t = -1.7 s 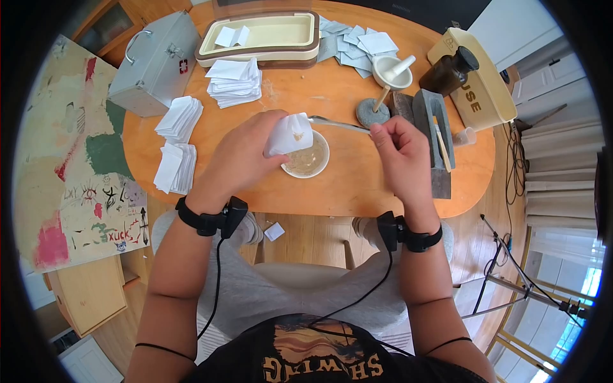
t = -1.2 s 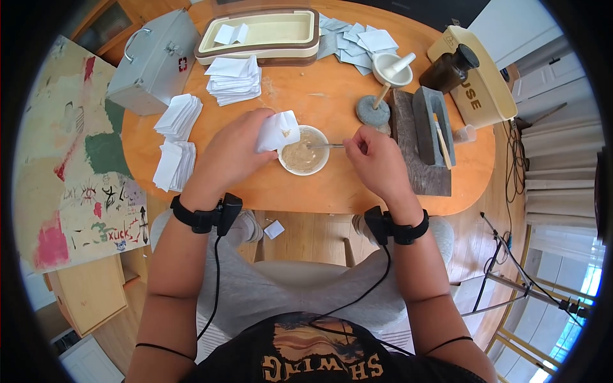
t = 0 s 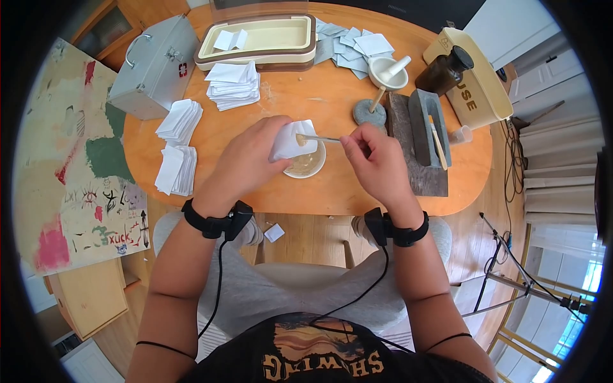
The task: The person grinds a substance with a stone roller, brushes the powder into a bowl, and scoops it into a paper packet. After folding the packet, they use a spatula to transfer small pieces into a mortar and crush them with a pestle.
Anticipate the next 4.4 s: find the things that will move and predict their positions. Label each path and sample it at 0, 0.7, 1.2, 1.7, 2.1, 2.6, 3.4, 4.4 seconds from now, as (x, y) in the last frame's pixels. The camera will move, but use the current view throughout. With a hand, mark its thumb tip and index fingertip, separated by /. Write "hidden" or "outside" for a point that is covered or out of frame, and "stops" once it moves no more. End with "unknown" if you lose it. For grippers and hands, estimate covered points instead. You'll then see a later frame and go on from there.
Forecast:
white paper packet: (294, 140) (278, 128) (265, 136) (264, 133) (275, 137) (273, 122) (294, 120) (317, 154)
metal spatula: (327, 139) (336, 134) (324, 146) (321, 152) (324, 137) (332, 122) (317, 155) hidden
left hand: (286, 162)/(287, 122) (290, 148)/(279, 105) (263, 159)/(258, 120) (261, 156)/(256, 116) (267, 157)/(270, 119) (276, 147)/(262, 109) (309, 147)/(284, 105) (299, 138)/(304, 131)
right hand: (344, 138)/(352, 148) (353, 136)/(363, 144) (339, 145)/(348, 151) (333, 147)/(340, 159) (345, 135)/(349, 149) (355, 132)/(364, 141) (329, 146)/(339, 140) (334, 145)/(336, 134)

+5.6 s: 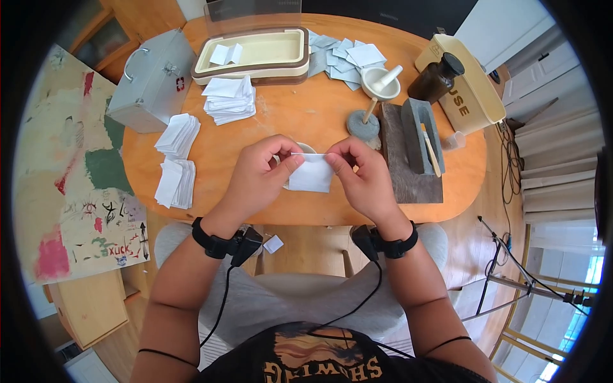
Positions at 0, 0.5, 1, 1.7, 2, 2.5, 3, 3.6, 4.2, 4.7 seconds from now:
white paper packet: (309, 172) (311, 165) (310, 159) (314, 162) (314, 162) (314, 159) (314, 161) (310, 171) stops
left hand: (300, 158)/(298, 157) (295, 149)/(293, 150) (293, 153)/(289, 152) (297, 161)/(299, 152) (299, 162)/(301, 153) (294, 158)/(304, 143) (298, 160)/(305, 153) (291, 160)/(306, 148) (291, 158)/(309, 145) (293, 157)/(303, 149)
right hand: (326, 158)/(329, 158) (326, 157)/(329, 159) (322, 157)/(321, 158) (325, 158)/(321, 153) (331, 150)/(326, 146) (336, 165)/(329, 153) (333, 158)/(329, 148) (332, 161)/(320, 151) (328, 162)/(321, 152) (335, 162)/(325, 152)

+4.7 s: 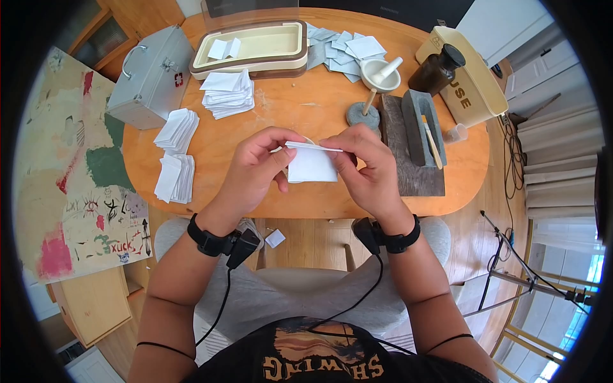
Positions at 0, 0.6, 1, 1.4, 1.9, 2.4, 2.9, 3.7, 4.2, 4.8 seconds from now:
left hand: (291, 149)/(301, 141) (291, 153)/(299, 142) (297, 159)/(307, 137) (295, 152)/(307, 146) (291, 155)/(303, 149) (288, 159)/(302, 153) (286, 163)/(305, 155) (300, 157)/(308, 158) (297, 154)/(305, 153) (295, 154)/(299, 149)
right hand: (333, 153)/(322, 143) (324, 160)/(321, 138) (331, 153)/(325, 144) (330, 153)/(323, 147) (327, 160)/(312, 149) (334, 159)/(315, 154) (339, 158)/(327, 162) (341, 169)/(325, 170) (335, 154)/(327, 147) (325, 149)/(322, 151)

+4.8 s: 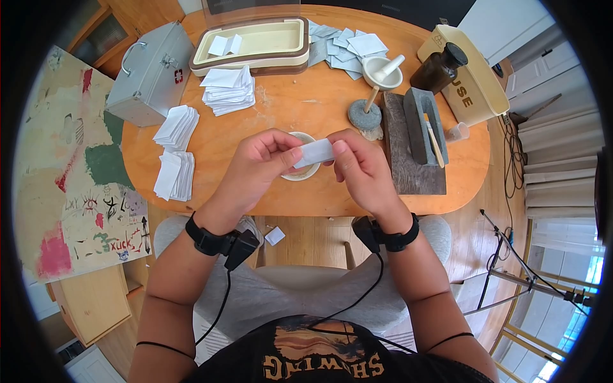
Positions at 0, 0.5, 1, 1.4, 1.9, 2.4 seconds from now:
white paper packet: (313, 153) (312, 154) (314, 154) (311, 160) (314, 164) (290, 112)
left hand: (297, 151)/(300, 146) (298, 153)/(301, 147) (300, 156)/(299, 148) (306, 161)/(306, 155) (307, 164)/(305, 166) (267, 113)/(266, 114)
right hand: (328, 147)/(324, 148) (321, 153)/(321, 149) (316, 157)/(317, 151) (318, 156)/(318, 151) (322, 155)/(321, 155) (338, 143)/(335, 137)

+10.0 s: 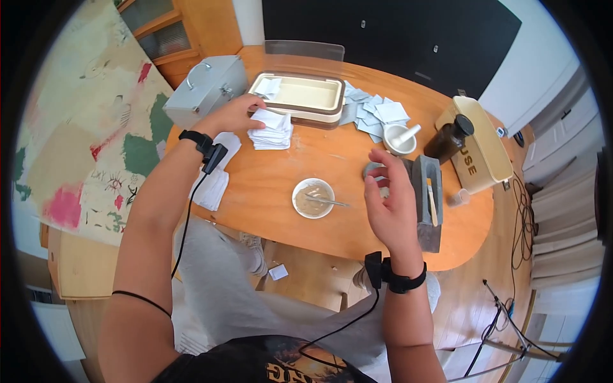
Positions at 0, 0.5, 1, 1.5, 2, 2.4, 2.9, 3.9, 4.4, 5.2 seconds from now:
white paper packet: (269, 118) (271, 118) (273, 121) (275, 114) (329, 173) (325, 182) (316, 179) (324, 186) (285, 164) (286, 179)
left hand: (262, 126)/(265, 109) (263, 128)/(262, 111) (262, 131)/(264, 113) (262, 129)/(264, 107) (312, 193)/(312, 156) (320, 205)/(325, 161) (320, 203)/(319, 159) (320, 202)/(324, 165) (280, 184)/(285, 147) (279, 197)/(284, 164)
right hand: (368, 181)/(375, 153) (366, 184)/(370, 158) (362, 187)/(363, 169) (363, 186)/(362, 171) (350, 175)/(347, 189) (341, 185)/(349, 199) (331, 190)/(334, 173) (322, 204)/(323, 185) (347, 198)/(355, 195) (342, 207)/(351, 209)

